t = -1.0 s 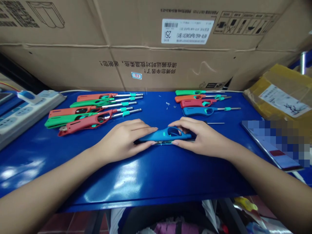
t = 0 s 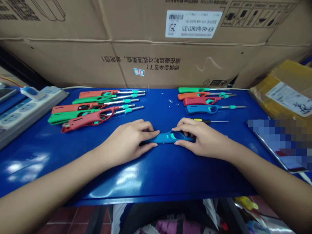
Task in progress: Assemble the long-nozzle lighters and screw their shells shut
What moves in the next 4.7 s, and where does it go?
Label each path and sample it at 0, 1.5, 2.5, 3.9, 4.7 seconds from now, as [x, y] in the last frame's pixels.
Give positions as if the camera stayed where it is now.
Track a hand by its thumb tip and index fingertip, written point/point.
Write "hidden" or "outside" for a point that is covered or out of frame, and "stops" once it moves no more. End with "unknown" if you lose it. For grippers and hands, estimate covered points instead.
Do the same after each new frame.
blue long-nozzle lighter: [167, 138] [166, 127] [166, 126] [169, 138] [173, 139]
blue lighter shell cover: [165, 137] [164, 124] [163, 124] [166, 138] [169, 139]
black and yellow screwdriver: [207, 122] hidden hidden hidden [207, 99]
left hand: [156, 144]/[161, 135] [154, 130]/[156, 124] [156, 126]/[160, 121] [156, 139]/[160, 129] [153, 146]/[158, 138]
right hand: [176, 143]/[171, 134] [183, 130]/[177, 126] [181, 131]/[173, 127] [190, 134]/[187, 131] [200, 105]/[205, 98]

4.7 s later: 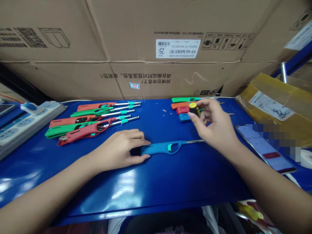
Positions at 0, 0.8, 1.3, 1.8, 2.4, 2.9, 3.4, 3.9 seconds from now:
blue long-nozzle lighter: [167, 148] [172, 147] [175, 148] [175, 148] [175, 148] [175, 148] [172, 149] [175, 149]
blue lighter shell cover: [163, 148] [168, 148] [171, 148] stops
black and yellow screwdriver: [195, 110] [188, 115] [182, 118] [181, 122] [180, 126] [179, 128] [175, 135] [169, 132]
small silver screw: hidden [160, 120] [150, 135] [149, 139] [149, 144] [148, 145] [151, 149] [144, 158]
left hand: [148, 155]/[152, 147] [152, 156]/[159, 145] [153, 145]/[153, 135] [151, 142]/[153, 142] [150, 146]/[153, 145] [149, 146]/[152, 147] [154, 150]/[156, 148] [159, 159]/[162, 141]
right hand: [189, 115]/[193, 109] [189, 112]/[187, 111] [192, 99]/[187, 109] [189, 107]/[184, 115] [188, 111]/[184, 119] [184, 116]/[182, 119] [172, 132]/[175, 128] [163, 120]/[170, 120]

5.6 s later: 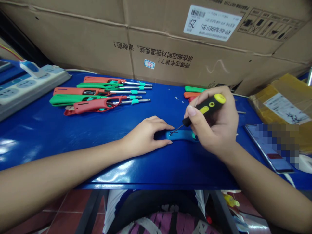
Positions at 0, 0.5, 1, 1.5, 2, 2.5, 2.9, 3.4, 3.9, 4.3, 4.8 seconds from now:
right hand: [188, 109]/[195, 104] [193, 108]/[193, 85] [199, 111]/[195, 77] [193, 109]/[191, 88] [200, 108]/[194, 90] [199, 109]/[193, 89] [195, 113]/[195, 86] [196, 110]/[193, 91] [206, 106]/[197, 74] [217, 104]/[194, 83] [197, 111]/[194, 89]

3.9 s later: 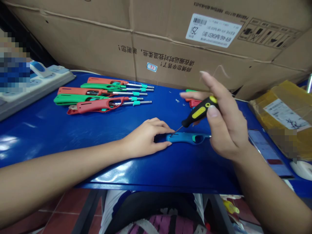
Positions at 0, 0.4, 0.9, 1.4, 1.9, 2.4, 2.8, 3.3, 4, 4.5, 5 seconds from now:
black and yellow screwdriver: [195, 115] [196, 119] [197, 118] [172, 139] [178, 136] [204, 113] [196, 115] [192, 116] [193, 114] [192, 119] [196, 116]
right hand: [206, 109]/[198, 79] [217, 108]/[194, 87] [197, 114]/[194, 93] [172, 133]/[167, 123] [184, 143]/[177, 138] [208, 105]/[203, 108] [197, 108]/[195, 110] [195, 118]/[197, 81] [196, 112]/[192, 89] [185, 119]/[188, 97] [190, 112]/[192, 93]

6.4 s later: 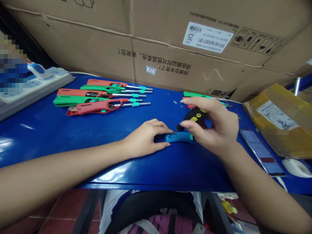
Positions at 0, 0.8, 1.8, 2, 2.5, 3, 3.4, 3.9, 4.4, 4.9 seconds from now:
blue long-nozzle lighter: [184, 137] [182, 138] [183, 136] [183, 136] [183, 135] [182, 135] [182, 134] [182, 135] [182, 134] [177, 135]
blue lighter shell cover: [182, 137] [181, 137] [181, 135] [181, 135] [181, 135] [181, 135] [180, 134] [180, 135] [181, 134] [174, 135]
black and yellow screwdriver: [189, 121] [187, 120] [185, 118] [183, 118] [184, 118] [183, 120] [180, 120] [186, 121] [181, 119] [201, 102]
left hand: [170, 144]/[175, 135] [170, 144]/[175, 135] [170, 144]/[175, 133] [171, 144]/[175, 133] [171, 145]/[175, 133] [171, 144]/[175, 133] [172, 144]/[174, 133] [173, 144]/[175, 133] [172, 145]/[174, 133] [159, 142]/[165, 131]
right hand: [187, 124]/[181, 102] [185, 125]/[179, 97] [185, 119]/[178, 101] [191, 119]/[176, 97] [188, 119]/[179, 98] [184, 120]/[177, 106] [186, 123]/[174, 108] [182, 124]/[180, 109] [188, 121]/[178, 106] [210, 105]/[214, 95]

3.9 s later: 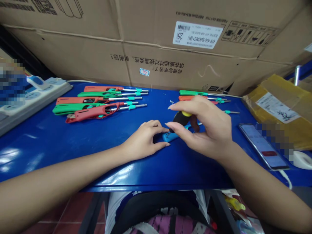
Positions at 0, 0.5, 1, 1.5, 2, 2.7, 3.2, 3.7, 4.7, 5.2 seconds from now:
blue long-nozzle lighter: [178, 134] [178, 133] [173, 135] [175, 135] [165, 116] [167, 124] [167, 124] [172, 122] [187, 91] [196, 94]
blue lighter shell cover: [176, 134] [177, 133] [170, 134] [172, 134] [162, 116] [164, 124] [164, 125] [170, 122] [185, 90] [195, 94]
black and yellow screwdriver: [179, 120] [175, 119] [192, 101] [179, 121] [174, 122] stops
left hand: [169, 144]/[171, 133] [169, 144]/[171, 133] [155, 143]/[161, 132] [165, 139]/[166, 131] [152, 120]/[155, 110] [162, 125]/[149, 139] [163, 123]/[152, 137] [162, 125]/[162, 123] [184, 96]/[183, 90] [191, 97]/[191, 91]
right hand: [172, 124]/[167, 110] [177, 121]/[165, 107] [199, 103]/[202, 93] [187, 123]/[180, 120] [204, 121]/[200, 121] [188, 127]/[181, 123] [188, 127]/[181, 123] [190, 120]/[187, 120] [196, 103]/[194, 100] [196, 107]/[199, 105]

